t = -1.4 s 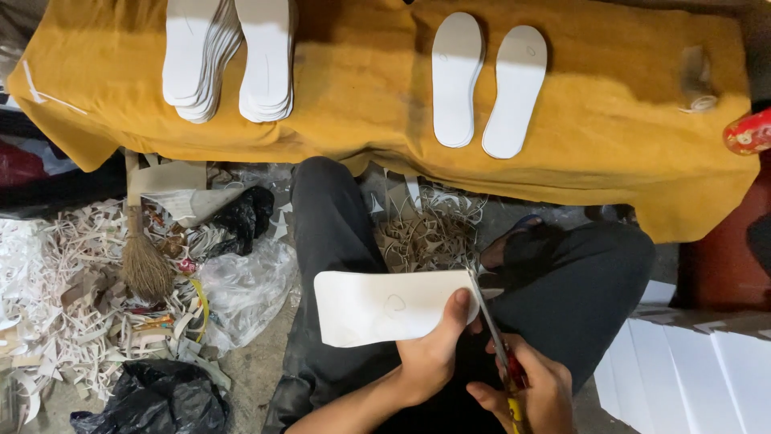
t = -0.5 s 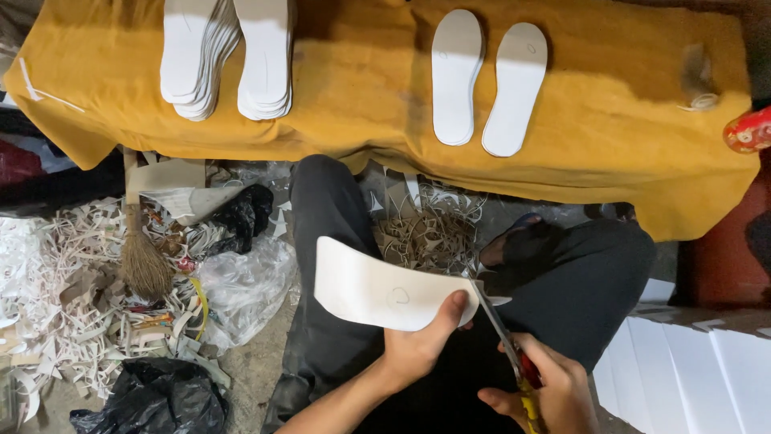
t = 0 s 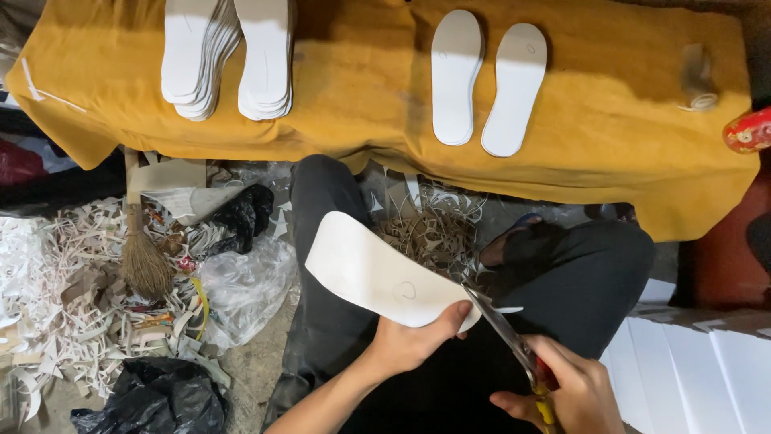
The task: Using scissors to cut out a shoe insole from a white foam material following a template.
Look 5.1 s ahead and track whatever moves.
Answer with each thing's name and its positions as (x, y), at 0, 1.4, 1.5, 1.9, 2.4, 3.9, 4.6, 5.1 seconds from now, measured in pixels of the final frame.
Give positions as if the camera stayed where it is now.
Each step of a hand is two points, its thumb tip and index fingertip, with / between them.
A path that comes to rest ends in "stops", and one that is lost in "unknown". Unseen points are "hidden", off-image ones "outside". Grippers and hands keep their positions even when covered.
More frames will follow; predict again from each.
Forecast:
white foam insole: (385, 277) (403, 254) (405, 255) (413, 253) (418, 255) (438, 290) (456, 338) (442, 325)
scissors with yellow and red handles: (520, 351) (530, 356) (530, 355) (531, 355) (528, 357) (508, 332) (506, 335) (514, 336)
left hand: (468, 305)/(466, 324) (464, 286)/(464, 298) (469, 293)/(466, 303) (473, 294)/(479, 288) (480, 302)/(461, 320) (448, 289)/(445, 264) (460, 292)/(451, 302) (450, 295)/(446, 296)
right hand: (490, 391)/(515, 356) (503, 397)/(529, 359) (499, 397)/(524, 354) (499, 391)/(527, 356) (497, 392)/(524, 357) (491, 342)/(475, 328) (475, 344)/(476, 339) (490, 359)/(500, 326)

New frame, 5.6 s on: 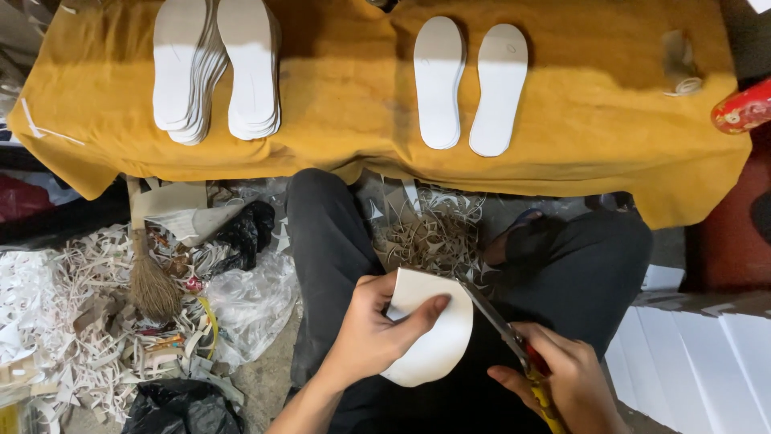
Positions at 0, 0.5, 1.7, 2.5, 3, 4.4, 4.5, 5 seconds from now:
white foam insole: (434, 332) (434, 333) (406, 302) (386, 304) (392, 303) (386, 301) stops
scissors with yellow and red handles: (516, 344) (531, 346) (516, 306) (480, 331) (477, 333) stops
left hand: (444, 300)/(436, 308) (449, 301)/(439, 316) (455, 307)/(465, 289) (450, 288)/(464, 306) (447, 288)/(464, 314) (445, 290)/(439, 299) (448, 287)/(448, 319) (446, 296)/(428, 274)
right hand: (491, 371)/(507, 333) (502, 366)/(529, 340) (487, 331)/(483, 309) (471, 358)/(448, 304) (466, 356)/(451, 326) (456, 364)/(458, 351) stops

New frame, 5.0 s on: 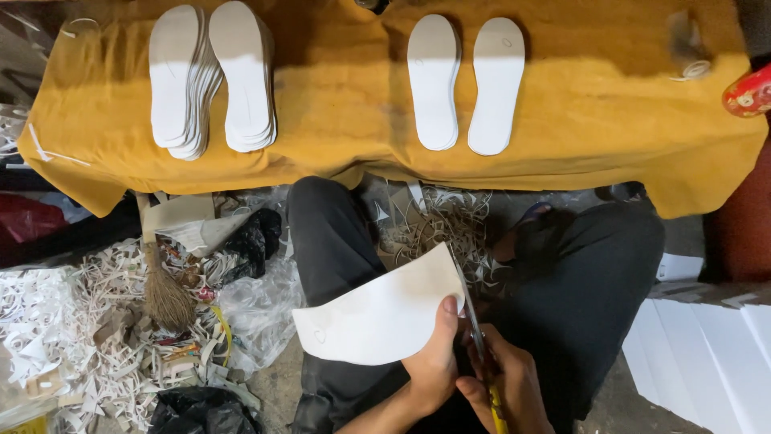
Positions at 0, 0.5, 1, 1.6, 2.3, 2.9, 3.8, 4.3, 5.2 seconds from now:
white foam insole: (383, 313) (379, 310) (382, 311) (379, 309) (384, 308) (386, 310) (398, 300) (405, 299) (405, 293)
scissors with yellow and red handles: (477, 338) (479, 341) (485, 344) (483, 347) (486, 345) (489, 345) (501, 349) stops
left hand: (448, 302)/(430, 280) (445, 300)/(439, 290) (453, 302)/(455, 300) (446, 294)/(454, 308) (454, 303)/(454, 296) (456, 303)/(464, 318) (473, 308)/(476, 327) (476, 314)/(476, 336) (480, 322)/(479, 336)
right hand: (462, 376)/(462, 353) (467, 387)/(459, 351) (471, 386)/(472, 365) (476, 395)/(463, 357) (473, 389)/(465, 355) (474, 396)/(474, 356) (486, 394)/(487, 358) (492, 401)/(474, 348) (489, 398)/(491, 357)

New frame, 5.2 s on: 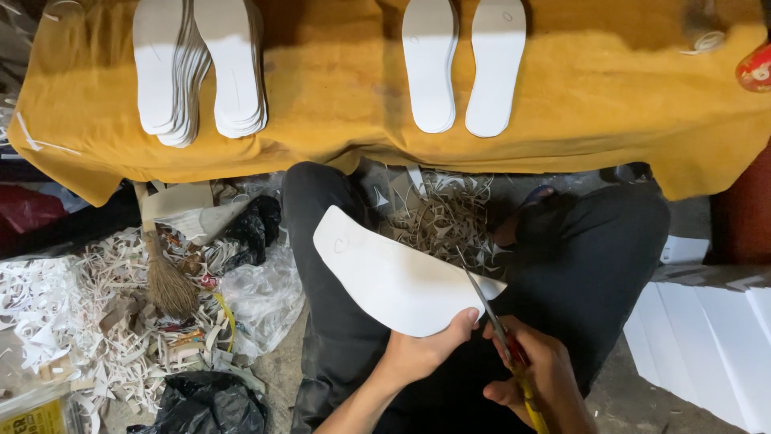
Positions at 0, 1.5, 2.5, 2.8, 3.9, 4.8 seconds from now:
white foam insole: (398, 280) (377, 250) (387, 246) (407, 247) (392, 260) (416, 272)
scissors with yellow and red handles: (501, 336) (503, 341) (505, 337) (519, 325) (496, 346) (494, 343)
left hand: (474, 308)/(473, 323) (443, 286)/(438, 267) (449, 289)/(447, 279) (459, 298)/(455, 272) (413, 286)/(382, 239) (434, 301)/(391, 251)
right hand: (483, 384)/(486, 342) (478, 387)/(493, 348) (479, 378)/(501, 352) (496, 355)/(496, 337) (473, 367)/(475, 341) (488, 396)/(482, 369)

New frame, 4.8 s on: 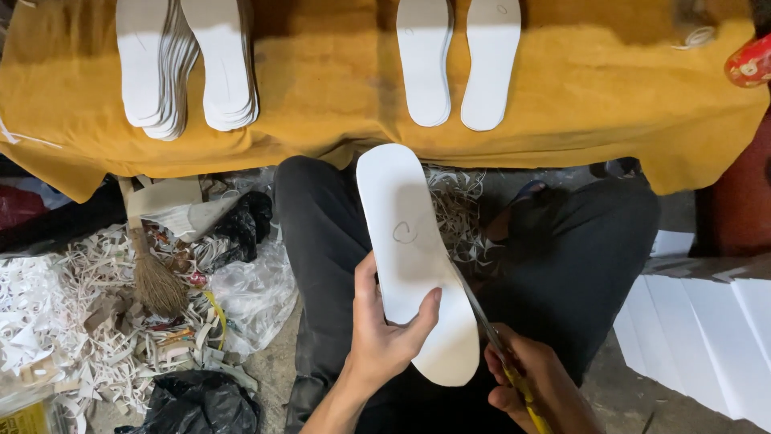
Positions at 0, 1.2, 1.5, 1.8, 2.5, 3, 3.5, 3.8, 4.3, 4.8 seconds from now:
white foam insole: (416, 265) (414, 269) (417, 271) (419, 272) (427, 283) (429, 285) (431, 285) (435, 286) (438, 284) (445, 285)
scissors with yellow and red handles: (492, 335) (488, 335) (491, 337) (491, 337) (490, 340) (487, 346) (487, 347) (491, 352) (496, 360) (499, 383)
left hand: (434, 294)/(390, 244) (431, 289)/(357, 227) (431, 287)/(391, 230) (434, 289)/(405, 231) (442, 300)/(413, 227) (446, 305)/(416, 234) (448, 303)/(418, 232) (454, 306)/(422, 237) (456, 304)/(423, 236) (464, 304)/(432, 236)
right hand: (488, 388)/(480, 361) (477, 383)/(478, 356) (480, 385)/(485, 358) (479, 393)/(479, 349) (471, 387)/(478, 353) (479, 377)/(466, 349) (478, 381)/(475, 362) (470, 380)/(465, 339) (472, 364)/(467, 354) (469, 358)/(464, 321)

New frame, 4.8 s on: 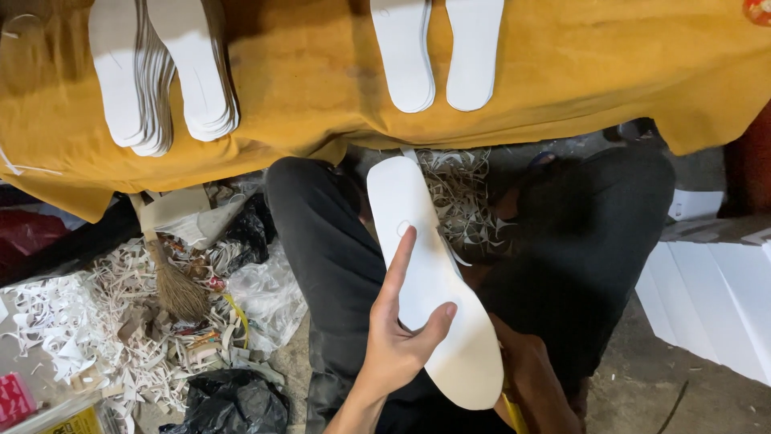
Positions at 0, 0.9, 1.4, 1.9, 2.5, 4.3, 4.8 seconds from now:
white foam insole: (429, 283) (434, 287) (425, 287) (430, 287) (429, 301) (441, 301) (447, 306)
scissors with yellow and red handles: (504, 374) (497, 375) (496, 392) (502, 411) (497, 424) (501, 433) hidden
left hand: (450, 302)/(412, 233) (423, 285)/(410, 231) (406, 250)/(359, 241) (410, 250)/(362, 242) (408, 244)/(411, 245) (420, 244)/(426, 244) (425, 247)/(432, 250)
right hand: (471, 350)/(465, 311) (463, 346)/(456, 328) (454, 359)/(449, 343) (465, 428)/(465, 384) (455, 334)/(449, 332) (444, 421)/(444, 417) unknown

